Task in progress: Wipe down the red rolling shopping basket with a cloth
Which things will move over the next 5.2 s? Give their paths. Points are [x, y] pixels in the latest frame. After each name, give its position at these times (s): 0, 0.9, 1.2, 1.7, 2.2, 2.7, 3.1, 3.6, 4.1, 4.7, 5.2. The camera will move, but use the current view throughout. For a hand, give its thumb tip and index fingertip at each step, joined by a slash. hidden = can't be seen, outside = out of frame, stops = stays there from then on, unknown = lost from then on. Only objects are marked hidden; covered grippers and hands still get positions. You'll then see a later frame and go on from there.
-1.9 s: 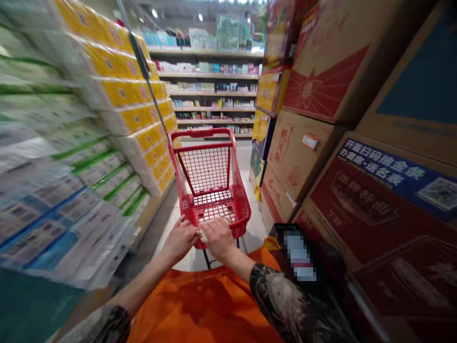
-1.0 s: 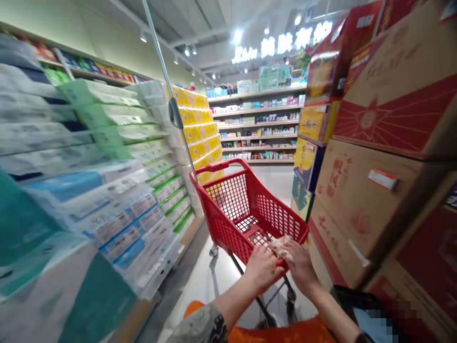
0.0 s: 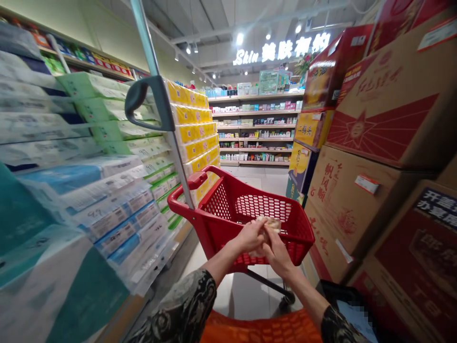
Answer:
red rolling shopping basket: [243, 221] [253, 227] [243, 227] [239, 220] [239, 215] [238, 215] [239, 214] [242, 215] [238, 215] [239, 223] [240, 221]
stained white cloth: [271, 227] [214, 219] [263, 239] [241, 231] [244, 229] [280, 238] [260, 223] [254, 229] [254, 224] [250, 223] [249, 222]
left hand: [262, 234]/[269, 219] [197, 204]/[196, 199] [190, 203]/[188, 196] [225, 233]/[228, 222] [236, 225]/[231, 222] [235, 223]/[229, 223] [234, 225]/[229, 224] [236, 225]/[232, 225] [236, 226]/[230, 225] [227, 222]/[222, 226] [222, 220]/[220, 223]
right hand: [264, 244]/[261, 225] [198, 223]/[197, 209] [268, 241]/[260, 232] [244, 237]/[241, 227] [242, 234]/[241, 225] [281, 239]/[278, 230] [270, 224]/[272, 218] [259, 235]/[257, 227] [256, 236]/[251, 225] [254, 236]/[247, 222] [253, 228]/[248, 216]

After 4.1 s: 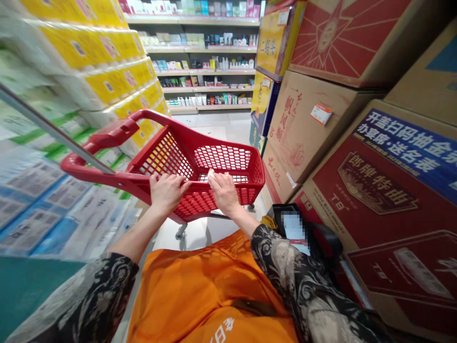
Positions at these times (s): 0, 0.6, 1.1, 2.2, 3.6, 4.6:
red rolling shopping basket: [193, 171] [195, 179] [194, 178] [197, 179] [205, 178] [198, 181]
stained white cloth: [213, 176] [208, 177] [207, 175] [165, 194] [185, 183] [209, 190]
left hand: [191, 183]/[186, 184] [179, 182]/[175, 187] [172, 181]/[170, 185] [133, 209]/[134, 189] [161, 210]/[167, 191] [203, 212]/[206, 201]
right hand: [215, 188]/[209, 179] [214, 188]/[204, 176] [212, 181]/[205, 170] [169, 207]/[151, 211] [192, 194]/[175, 193] [216, 198]/[202, 196]

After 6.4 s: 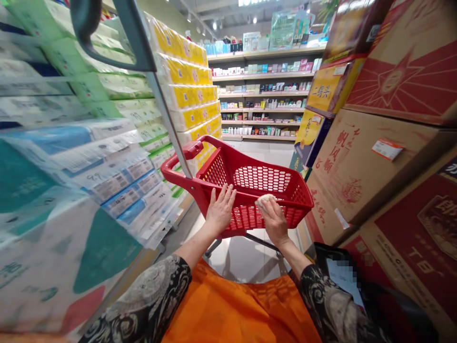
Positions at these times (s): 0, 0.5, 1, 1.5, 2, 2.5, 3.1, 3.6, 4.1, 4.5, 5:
red rolling shopping basket: [243, 191] [244, 192] [244, 192] [245, 193] [240, 194] [242, 197] [250, 190] [251, 189] [248, 182] [260, 173] [259, 174]
stained white cloth: [264, 200] [238, 193] [211, 186] [189, 180] [144, 114] [180, 149] [199, 179] [214, 182] [245, 180] [264, 170] [270, 170]
left hand: [229, 207]/[236, 189] [217, 211]/[224, 194] [198, 218]/[200, 198] [189, 220]/[188, 198] [188, 179]/[184, 170] [196, 182]/[191, 174] [189, 178]/[189, 171] [192, 181]/[188, 174] [217, 187]/[207, 184] [252, 188]/[252, 181] [260, 177]/[259, 167]
right hand: [265, 209]/[257, 202] [240, 204]/[231, 197] [214, 199]/[204, 191] [193, 196]/[183, 187] [153, 129]/[128, 113] [183, 164]/[166, 160] [203, 196]/[190, 192] [214, 196]/[204, 186] [248, 187]/[242, 178] [262, 184]/[257, 167] [264, 174]/[263, 163]

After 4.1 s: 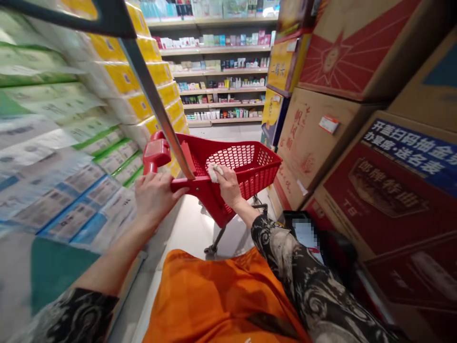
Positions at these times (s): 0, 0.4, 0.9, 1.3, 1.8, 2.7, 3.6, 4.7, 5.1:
red rolling shopping basket: [218, 173] [228, 164] [227, 165] [229, 165] [223, 162] [225, 162] [226, 161] [227, 163] [225, 166]
stained white cloth: [215, 171] [231, 160] [236, 159] [238, 152] [223, 151] [225, 151] [222, 150] [199, 151] [244, 149]
left hand: [186, 185]/[174, 184] [222, 179]/[221, 172] [228, 168]/[227, 157] [212, 167]/[202, 155] [209, 176]/[209, 157] [234, 155]/[231, 148] [225, 160]/[224, 148] [199, 153]/[195, 151] [246, 158]/[243, 149]
right hand: [219, 178]/[212, 171] [230, 174]/[223, 158] [231, 165]/[228, 153] [237, 163]/[229, 148] [228, 161]/[218, 148] [243, 161]/[241, 143] [250, 169]/[244, 154] [257, 169]/[249, 155] [265, 166]/[254, 154]

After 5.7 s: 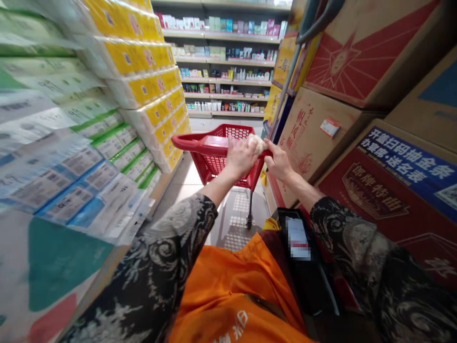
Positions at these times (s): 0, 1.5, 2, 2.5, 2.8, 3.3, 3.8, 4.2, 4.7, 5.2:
red rolling shopping basket: [225, 157] [241, 150] [243, 151] [244, 152] [243, 159] [238, 155] [228, 156] [229, 154] [228, 155] [225, 157]
stained white cloth: [256, 144] [229, 140] [226, 141] [222, 143] [260, 129] [250, 140] [282, 138] [254, 140] [245, 138] [238, 143]
left hand: [256, 153]/[255, 143] [228, 152]/[225, 141] unknown

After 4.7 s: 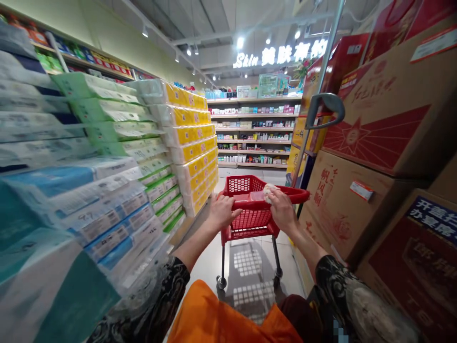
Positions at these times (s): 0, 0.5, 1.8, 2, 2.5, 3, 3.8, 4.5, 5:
red rolling shopping basket: [251, 208] [248, 210] [244, 218] [244, 220] [245, 220] [245, 213] [240, 217] [241, 213] [240, 217]
stained white cloth: [268, 193] [262, 198] [271, 203] [264, 207] [257, 207] [205, 214] [269, 199] [254, 220] [281, 202]
left hand: [241, 207]/[235, 201] [255, 215]/[249, 207] [237, 232]/[237, 214] [241, 233]/[241, 214] [220, 233]/[220, 214] [197, 234]/[200, 219] [212, 231]/[215, 215] [256, 225]/[256, 220] [241, 234]/[244, 219]
right hand: [273, 203]/[265, 194] [268, 206]/[258, 200] [271, 209]/[267, 204] [264, 213]/[260, 207] [257, 215]/[253, 207] [204, 222]/[201, 216] [269, 206]/[264, 201] [260, 233]/[258, 218] [286, 214]/[277, 204]

